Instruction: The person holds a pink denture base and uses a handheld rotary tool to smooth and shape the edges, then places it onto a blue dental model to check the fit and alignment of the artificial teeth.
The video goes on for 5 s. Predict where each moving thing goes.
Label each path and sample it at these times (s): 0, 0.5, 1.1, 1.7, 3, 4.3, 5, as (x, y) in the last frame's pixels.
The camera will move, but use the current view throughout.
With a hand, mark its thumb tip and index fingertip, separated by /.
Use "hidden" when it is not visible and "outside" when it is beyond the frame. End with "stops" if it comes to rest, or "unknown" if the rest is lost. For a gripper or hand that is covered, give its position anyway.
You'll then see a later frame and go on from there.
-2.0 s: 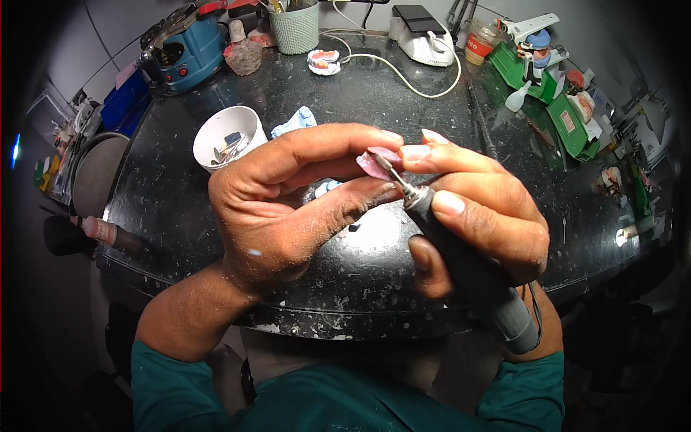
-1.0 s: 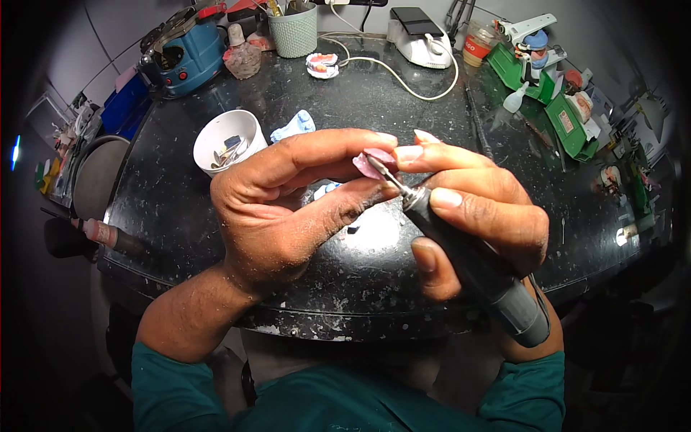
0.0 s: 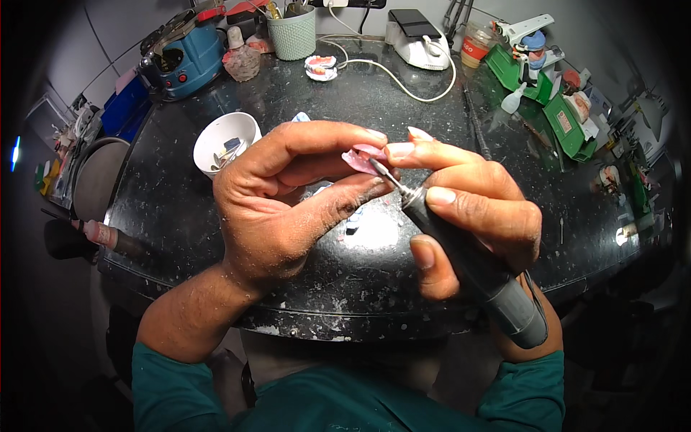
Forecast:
pink partial denture: (364, 159) (363, 156) (364, 159) (366, 159) (369, 161) (369, 134) (362, 146)
left hand: (360, 183)/(358, 132) (367, 189)/(365, 138) (367, 189)/(368, 140) (365, 190)/(367, 137) (369, 189)/(370, 140) (359, 162)/(367, 120) (360, 178)/(363, 118)
right hand: (406, 247)/(450, 192) (403, 247)/(447, 191) (406, 249)/(448, 192) (401, 254)/(447, 195) (402, 254)/(448, 192) (403, 201)/(433, 173) (390, 219)/(447, 185)

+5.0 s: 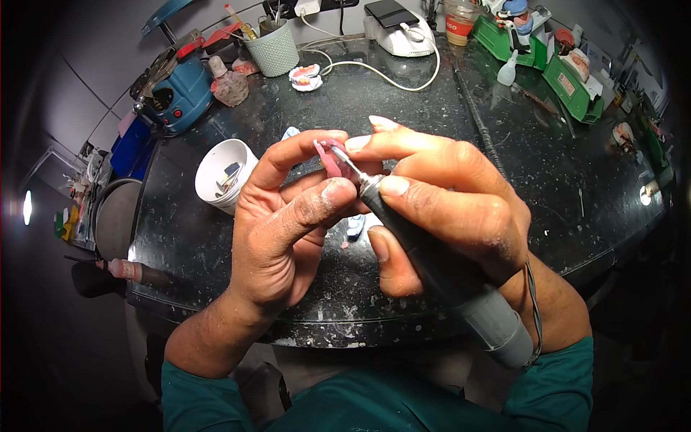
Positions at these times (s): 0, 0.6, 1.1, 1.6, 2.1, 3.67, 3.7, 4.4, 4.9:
right hand: (369, 227)/(398, 189) (363, 234)/(398, 190) (366, 227)/(398, 187) (364, 234)/(399, 192) (364, 231)/(401, 191) (365, 233)/(403, 191) (365, 232)/(402, 191) (372, 229)/(400, 193) (362, 251)/(383, 193)

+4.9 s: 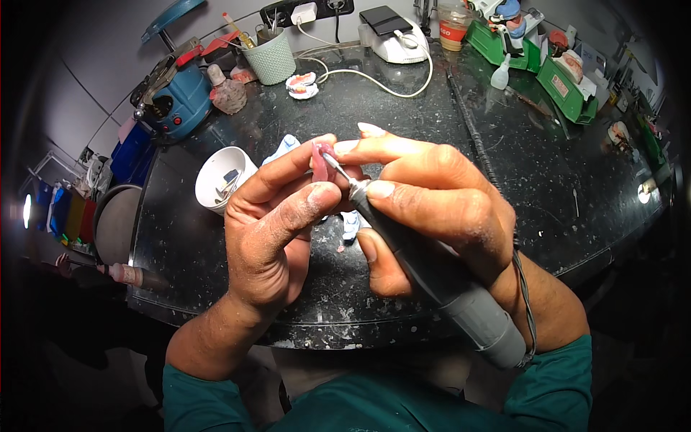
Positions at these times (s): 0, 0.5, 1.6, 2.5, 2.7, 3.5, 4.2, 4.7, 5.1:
pink partial denture: (322, 161) (313, 158) (325, 168) (328, 173) (327, 173) (333, 179) (335, 177) (279, 129) (313, 124)
gray handheld rotary tool: (436, 267) (439, 280) (439, 263) (445, 257) (444, 257) (439, 257) (439, 249) (470, 95) (446, 117)
left hand: (316, 195)/(321, 135) (303, 197)/(317, 128) (337, 193)/(334, 137) (325, 199)/(327, 151) (323, 200)/(325, 151) (318, 197)/(331, 155) (320, 196)/(332, 153) (297, 135)/(305, 112) (302, 124)/(340, 133)
right hand: (354, 251)/(372, 197) (359, 254)/(383, 215) (378, 267)/(414, 182) (381, 257)/(404, 192) (377, 257)/(405, 189) (377, 259)/(400, 191) (378, 254)/(401, 182) (451, 99)/(461, 122) (440, 134)/(469, 127)

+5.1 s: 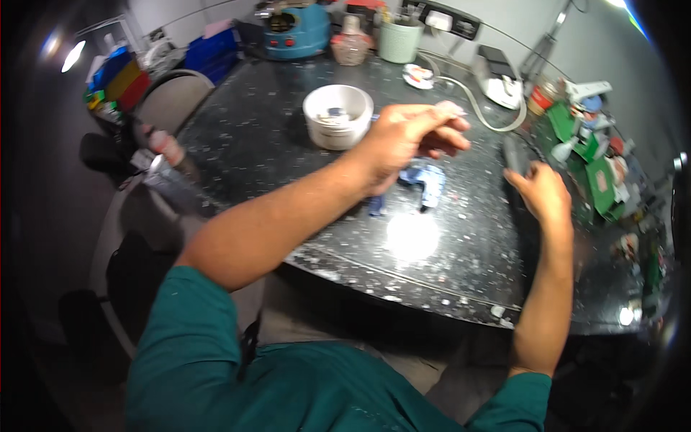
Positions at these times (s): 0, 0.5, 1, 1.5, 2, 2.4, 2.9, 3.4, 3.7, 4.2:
pink partial denture: (451, 110) (468, 150) (477, 143) (483, 141) (491, 137) (490, 138) (487, 139) (481, 141) (459, 163) (447, 166)
blue full-arch dental model: (428, 180) (428, 180) (446, 170) (448, 162) (454, 171) (454, 173) stops
left hand: (448, 105)/(462, 127) (460, 130)/(462, 159) (431, 180)/(437, 159) (433, 119)/(467, 163) (438, 138)/(471, 176) (443, 141)/(464, 174) (444, 139)/(461, 174) (436, 122)/(465, 175) (443, 122)/(467, 182) (446, 124)/(466, 162)
right hand: (508, 169)/(527, 176) (479, 156)/(480, 141) (484, 152)/(477, 139) (486, 155)/(489, 134) (496, 149)/(497, 132) (495, 152)/(495, 132) (493, 154)/(491, 132) (487, 154)/(487, 133) (465, 176)/(467, 152) (460, 180)/(463, 158)

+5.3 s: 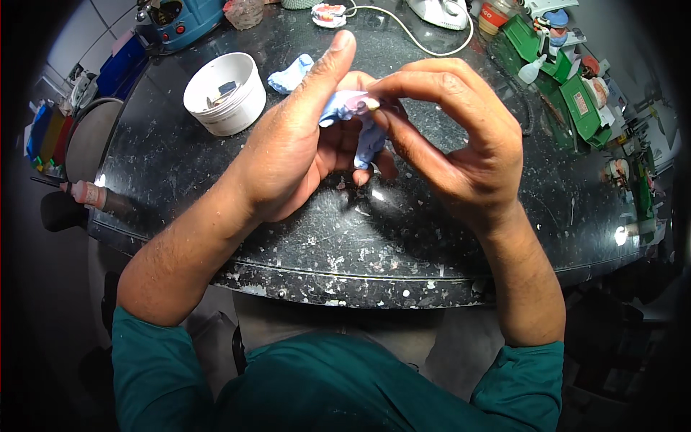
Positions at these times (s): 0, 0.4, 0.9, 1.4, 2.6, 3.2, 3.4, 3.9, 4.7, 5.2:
pink partial denture: (362, 104) (365, 104) (360, 109) (357, 117) (350, 129) (360, 110) (346, 127) (347, 136) (385, 100) (363, 107)
blue full-arch dental model: (364, 125) (363, 126) (355, 134) (350, 142) (361, 162) (363, 137) (349, 135) (347, 147) (374, 139) (358, 129)
left hand: (329, 41)/(397, 103) (336, 47)/(393, 101) (351, 58)/(385, 118) (354, 74)/(381, 119) (345, 144)/(400, 116) (341, 106)/(399, 123) (345, 130)/(396, 131) (334, 152)/(395, 141) (346, 76)/(407, 101) (330, 67)/(402, 104)
right hand: (390, 120)/(387, 87) (391, 118)/(393, 92) (383, 123)/(386, 103) (379, 132)/(379, 111) (380, 148)/(386, 114) (402, 142)/(379, 59) (395, 149)/(374, 60) (389, 169)/(376, 86) (400, 128)/(401, 73) (397, 126)/(391, 88)

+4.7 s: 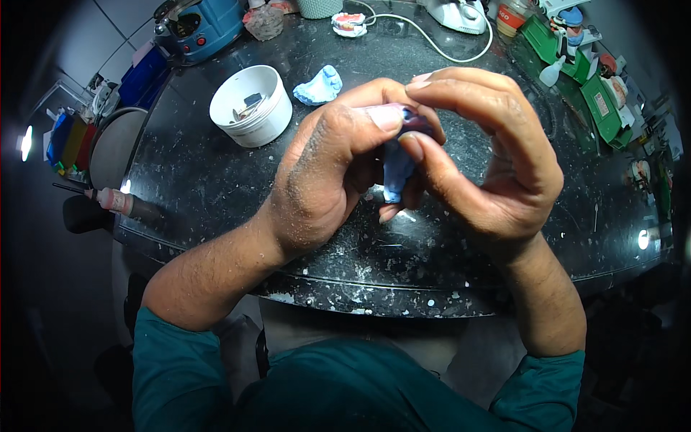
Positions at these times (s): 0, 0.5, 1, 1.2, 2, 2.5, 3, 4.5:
pink partial denture: (408, 114) (386, 122) (381, 127) (391, 126) (421, 109) (384, 129) (382, 131) (392, 122)
blue full-arch dental model: (398, 153) (382, 144) (374, 150) (376, 146) (388, 132) (380, 149) (377, 156) (407, 140)
left hand: (368, 93)/(429, 113) (352, 84)/(425, 117) (383, 169)/(380, 99) (372, 145)/(378, 90) (347, 78)/(416, 123) (349, 113)/(391, 102) (367, 137)/(395, 98) (366, 119)/(433, 117)
right hand: (423, 142)/(422, 88) (420, 140)/(413, 104) (408, 145)/(406, 118) (408, 146)/(404, 112) (450, 127)/(457, 86) (411, 152)/(403, 113) (411, 150)/(402, 116) (435, 139)/(428, 96)

